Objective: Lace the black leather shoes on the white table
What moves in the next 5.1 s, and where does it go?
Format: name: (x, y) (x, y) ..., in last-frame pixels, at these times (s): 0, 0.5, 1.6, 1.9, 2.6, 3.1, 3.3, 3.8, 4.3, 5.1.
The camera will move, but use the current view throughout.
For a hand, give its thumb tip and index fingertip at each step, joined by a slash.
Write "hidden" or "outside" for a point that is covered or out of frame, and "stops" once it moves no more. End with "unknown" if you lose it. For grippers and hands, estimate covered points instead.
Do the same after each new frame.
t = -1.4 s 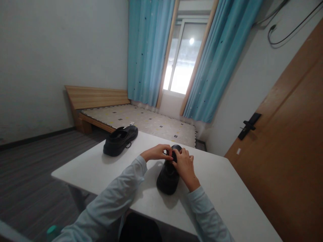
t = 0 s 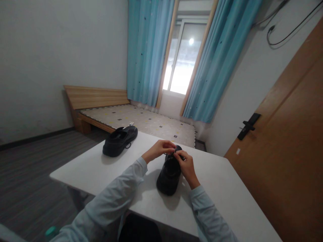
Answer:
black leather shoe: (170, 172) (169, 172) (169, 171) (170, 179) (174, 181) (169, 173) stops
black shoelace: (174, 153) (175, 153) (175, 141) (175, 142) (175, 145) (175, 147) (172, 140) (172, 137) (171, 140) (178, 151)
left hand: (176, 151)/(176, 149) (177, 154)/(176, 153) (175, 143)/(175, 143) (178, 159)/(180, 161) (179, 168)/(182, 172) (177, 138)/(177, 138) (174, 121)/(172, 122) (168, 124)/(166, 125) (166, 136)/(165, 136) (179, 153)/(176, 152)
right hand: (175, 154)/(173, 156) (173, 155)/(176, 154) (168, 159)/(176, 146) (170, 158)/(172, 151) (170, 160)/(173, 151) (167, 160)/(172, 149) (167, 160)/(173, 149) (168, 158)/(170, 151) (175, 153)/(176, 153) (179, 150)/(179, 152)

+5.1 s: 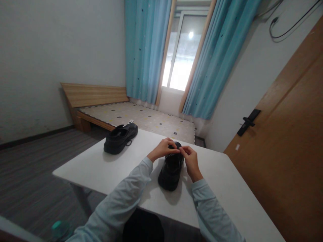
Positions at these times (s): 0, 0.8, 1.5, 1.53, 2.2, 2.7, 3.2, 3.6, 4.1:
black shoelace: (179, 149) (178, 144) (179, 144) (179, 144) (181, 144) stops
left hand: (180, 151)/(177, 150) (180, 147)/(178, 146) (179, 154)/(177, 150) (179, 154)/(177, 151) (177, 151)/(177, 149) (178, 152)/(176, 149) (177, 148)/(175, 149) (179, 149)/(176, 150) (177, 144)/(175, 150)
right hand: (180, 148)/(180, 149) (176, 150)/(175, 149) (179, 148)/(180, 148) (179, 148)/(180, 148) (181, 147)/(182, 148) (184, 147)/(184, 149) stops

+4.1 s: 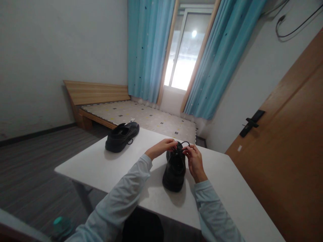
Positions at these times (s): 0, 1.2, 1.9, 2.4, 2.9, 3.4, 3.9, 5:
black shoelace: (185, 143) (178, 148) (178, 151) stops
left hand: (179, 143)/(176, 149) (179, 138)/(177, 142) (175, 136)/(171, 140) (175, 137)/(170, 141) (175, 140)/(170, 143) (178, 155)/(175, 152) (176, 154)/(174, 153) (172, 157)/(171, 155)
right hand: (187, 146)/(187, 149) (193, 144)/(192, 147) (191, 146)/(192, 149) (190, 146)/(192, 150) (190, 146)/(191, 150) (184, 149)/(186, 150) (182, 155)/(185, 160) (181, 154)/(176, 152)

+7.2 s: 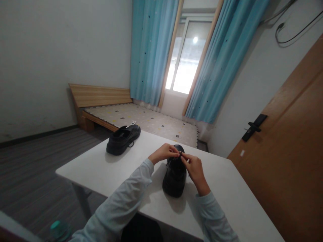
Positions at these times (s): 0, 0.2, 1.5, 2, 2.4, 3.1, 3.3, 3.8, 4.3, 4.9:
left hand: (179, 156)/(179, 156) (179, 156)/(179, 156) (175, 155)/(173, 158) (173, 156)/(171, 158) (178, 158)/(172, 158) (176, 157)/(170, 159) (174, 158)/(169, 160) (173, 160)/(167, 160) (174, 159)/(169, 160) (172, 149)/(168, 153)
right hand: (181, 157)/(178, 153) (180, 157)/(178, 153) (185, 157)/(187, 161) (186, 159)/(189, 163) (182, 159)/(187, 163) (185, 158)/(189, 166) (185, 160)/(189, 167) (185, 163)/(191, 169) (185, 163)/(191, 170) (188, 150)/(188, 152)

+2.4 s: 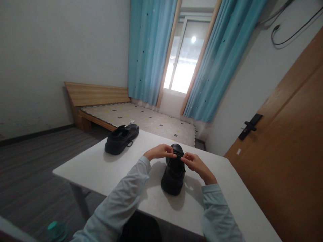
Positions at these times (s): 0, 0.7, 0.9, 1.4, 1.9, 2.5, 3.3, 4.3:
black leather shoe: (174, 170) (174, 170) (174, 170) (174, 170) (174, 170) (174, 170) (174, 167) (205, 161)
black shoelace: (179, 157) (178, 157) (177, 157) (177, 159) (177, 158) (178, 157) (178, 157) (209, 153)
left hand: (177, 157)/(170, 157) (174, 156)/(168, 158) (173, 156)/(168, 158) (171, 158)/(166, 159) (172, 158)/(167, 159) (170, 148)/(167, 152) (168, 150)/(166, 153) (168, 150)/(167, 152)
right hand: (181, 158)/(185, 161) (183, 157)/(187, 164) (183, 158)/(187, 165) (183, 161)/(189, 168) (184, 161)/(189, 168) (186, 149)/(186, 151) (170, 180)/(170, 173) (206, 167)/(207, 163)

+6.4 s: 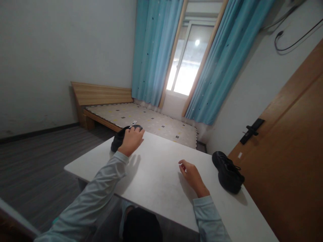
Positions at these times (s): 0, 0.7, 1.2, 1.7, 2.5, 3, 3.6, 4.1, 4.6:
black leather shoe: (121, 139) (129, 139) (148, 146) (167, 155) (181, 166) (183, 171) stops
gray insole: hidden hidden hidden (147, 153) (147, 153) (152, 151) (152, 152) (163, 152) (169, 161)
black shoelace: (134, 144) (136, 146) (152, 156) (152, 160) stops
left hand: (143, 138)/(143, 134) (134, 143)/(135, 143) (151, 151)/(153, 152) (172, 163)/(174, 163) (193, 180)/(194, 176) (161, 146)/(159, 142) (152, 150)/(149, 145) (162, 145)/(160, 145) (165, 155)/(164, 153)
right hand: (181, 166)/(178, 164) (181, 167)/(178, 167) (182, 167)/(179, 166) (184, 162)/(182, 160) (191, 158)/(192, 155) stops

